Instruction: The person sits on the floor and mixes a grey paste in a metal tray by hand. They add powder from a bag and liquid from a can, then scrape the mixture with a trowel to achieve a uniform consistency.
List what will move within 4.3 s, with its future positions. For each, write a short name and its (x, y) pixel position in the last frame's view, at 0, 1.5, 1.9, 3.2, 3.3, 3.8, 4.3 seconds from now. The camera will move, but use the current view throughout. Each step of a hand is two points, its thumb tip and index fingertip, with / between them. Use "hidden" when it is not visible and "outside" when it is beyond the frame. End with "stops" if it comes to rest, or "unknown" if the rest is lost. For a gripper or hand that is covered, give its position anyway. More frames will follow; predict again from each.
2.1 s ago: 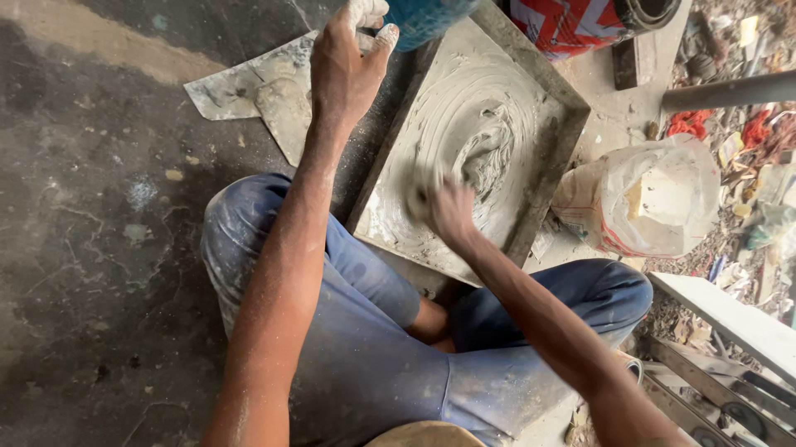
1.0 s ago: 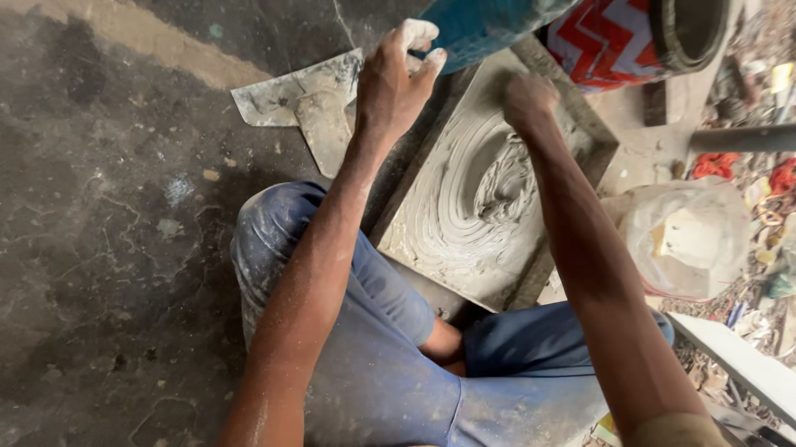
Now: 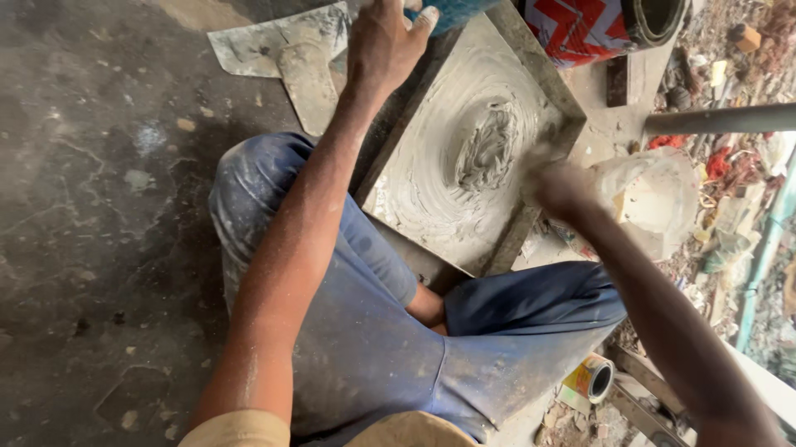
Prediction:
wide metal putty scraper: (298, 56) (298, 56) (403, 110) (308, 60) (299, 56) (299, 56) (285, 49)
right hand: (533, 175)/(540, 175) (692, 195)/(708, 189) (500, 143)/(515, 132) (441, 127)/(440, 125) (438, 171)/(443, 172) (485, 170)/(488, 175) (637, 137)/(645, 146)

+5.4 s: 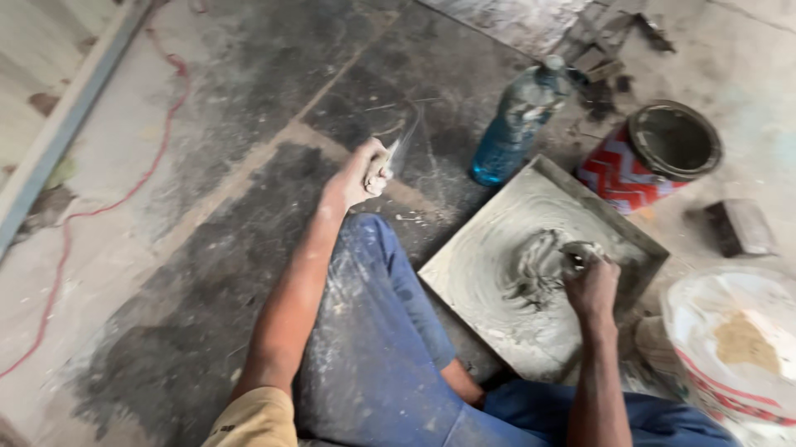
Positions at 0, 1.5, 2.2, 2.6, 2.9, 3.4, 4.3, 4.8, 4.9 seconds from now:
wide metal putty scraper: (396, 144) (454, 275) (450, 273) (437, 245) (402, 207) (466, 257) (391, 194) hidden hidden
left hand: (386, 145)/(392, 158) (427, 293)/(440, 253) (423, 294)/(433, 258) (409, 261)/(418, 232) (388, 223)/(390, 201) (437, 269)/(447, 243) (376, 211)/(377, 195) (234, 275)/(224, 280) (233, 274)/(222, 278)
right hand: (567, 262)/(567, 249) (555, 271)/(558, 262) (556, 275)/(556, 262) (556, 275)/(560, 264) (558, 276)/(561, 263) (564, 274)/(566, 263) (560, 274)/(563, 265) (547, 260)/(553, 252) (543, 259)/(548, 250)

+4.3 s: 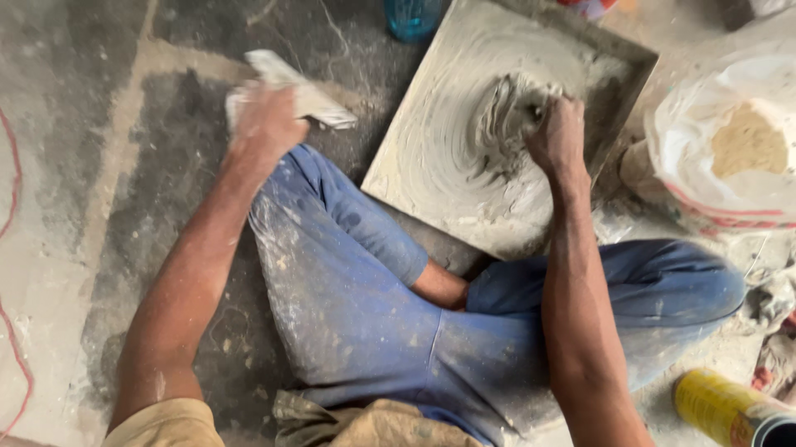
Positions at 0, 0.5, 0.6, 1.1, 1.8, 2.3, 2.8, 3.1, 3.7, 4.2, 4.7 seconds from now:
wide metal putty scraper: (298, 94) hidden hidden hidden (351, 193) (522, 167) (498, 177) (505, 182) (505, 179) (508, 164) (506, 162)
left hand: (296, 120)/(290, 99) (183, 244)/(176, 252) (182, 242)/(175, 250) (204, 261)/(195, 267) (364, 200)/(357, 201) (500, 172)/(506, 158) (486, 168)/(485, 158) (489, 174)/(487, 164) (487, 176)/(485, 160) (487, 176)/(487, 153) (485, 174)/(486, 149)
right hand: (526, 120)/(529, 107) (507, 109)/(512, 98) (502, 110)/(506, 97) (502, 112)/(508, 99) (584, 58)/(560, 48) (562, 91)/(558, 80) (528, 122)/(539, 92) (533, 129)/(543, 94) (534, 120)/(540, 100) (535, 125)/(528, 113) (533, 129)/(511, 132)

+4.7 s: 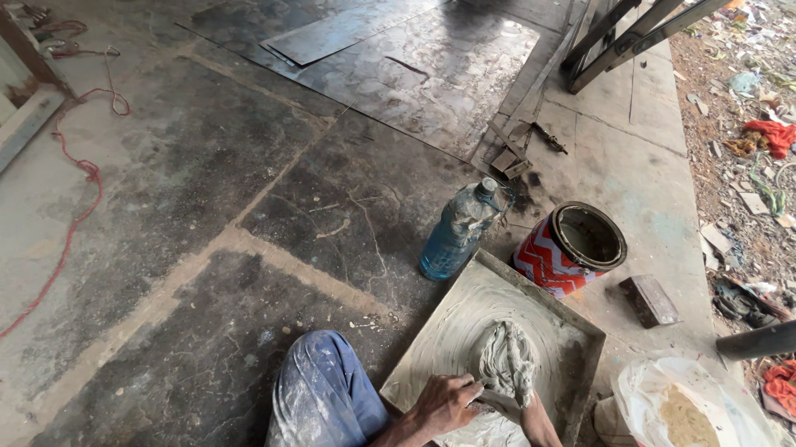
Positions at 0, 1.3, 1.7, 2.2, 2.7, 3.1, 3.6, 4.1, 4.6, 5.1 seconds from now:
wide metal putty scraper: (498, 401) (497, 388) (496, 386) (497, 382) (491, 381) (479, 343) (511, 351) (499, 383) (513, 398) (511, 390)
left hand: (478, 409)/(480, 384) (483, 398)/(469, 379) (480, 393)/(470, 375) (480, 391)/(468, 376) (473, 381)/(465, 359) (471, 358)/(457, 344) (500, 380)/(493, 362) (475, 402)/(476, 377) (499, 426)/(492, 402) (492, 420)/(487, 393)
right hand: (518, 374)/(497, 371) (527, 390)/(506, 382) (522, 402)/(517, 386) (522, 406)/(522, 389) (516, 412)/(524, 388) (629, 422)/(552, 361) outside/(688, 405) (700, 435)/(625, 367) (649, 385)/(601, 331) (620, 385)/(586, 336)

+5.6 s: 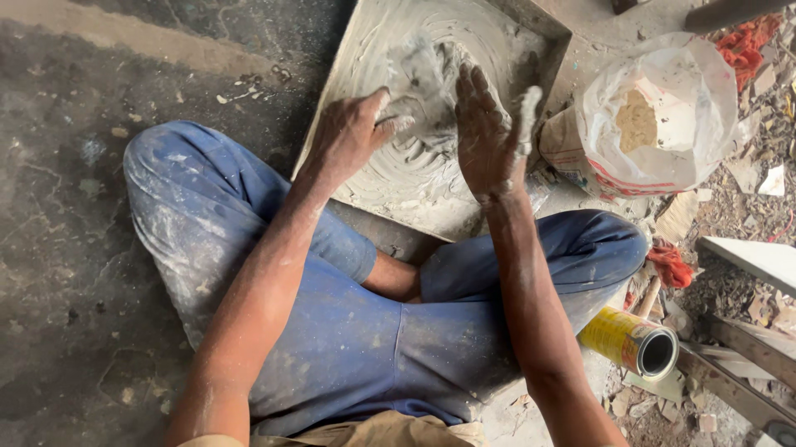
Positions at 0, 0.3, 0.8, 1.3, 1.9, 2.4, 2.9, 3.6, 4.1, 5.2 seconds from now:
wide metal putty scraper: (417, 87) (404, 77) (484, 186) (483, 190) (458, 135) (448, 107) (483, 157) (476, 155) (473, 139) (455, 130)
left hand: (402, 124)/(389, 99) (397, 113)/(383, 95) (453, 193)/(455, 180) (447, 187)/(455, 179) (407, 139)/(418, 129) (417, 135)/(405, 130) (436, 165)/(442, 156) (426, 173)/(439, 156) (421, 169)/(434, 150) (415, 150)/(421, 136)
right hand: (543, 99)/(479, 71) (620, 99)/(523, 54) (644, 117)/(565, 61) (621, 109)/(542, 66) (586, 97)/(507, 66) (641, 104)/(538, 54) (672, 120)/(567, 44) (661, 159)/(561, 61) (674, 122)/(566, 44) (625, 106)/(519, 60)

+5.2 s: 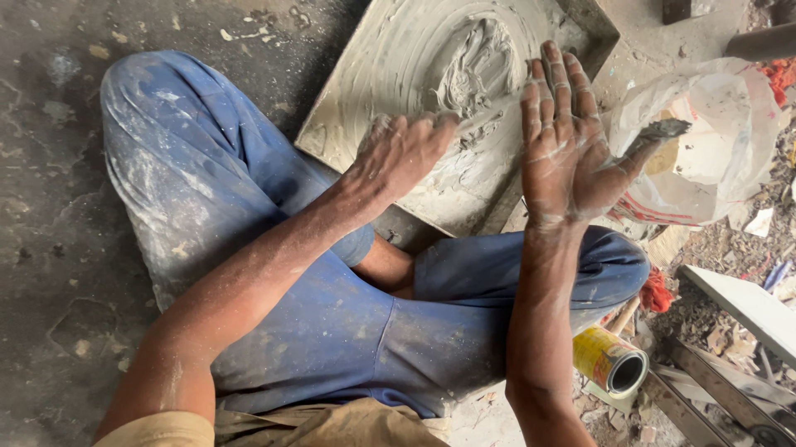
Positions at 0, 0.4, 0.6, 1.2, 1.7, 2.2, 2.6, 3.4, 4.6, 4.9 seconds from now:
wide metal putty scraper: (479, 119) (475, 88) (499, 113) (483, 128) (486, 129) (441, 51) (448, 139) (436, 57) (464, 116) (468, 137)
left hand: (432, 132)/(441, 118) (451, 131)/(436, 93) (473, 153)/(471, 116) (460, 162)/(463, 134) (459, 157)/(454, 139) (432, 87)/(418, 72) (454, 140)/(447, 129) (421, 70)/(408, 68) (427, 123)/(424, 117) (445, 140)/(439, 126)
right hand: (676, 131)/(572, 55) (722, 144)/(637, 52) (790, 174)/(743, 73) (705, 150)/(643, 68) (668, 135)/(590, 58) (694, 140)/(605, 53) (613, 153)/(541, 70) (639, 109)/(545, 50) (670, 178)/(564, 67) (663, 174)/(537, 76)

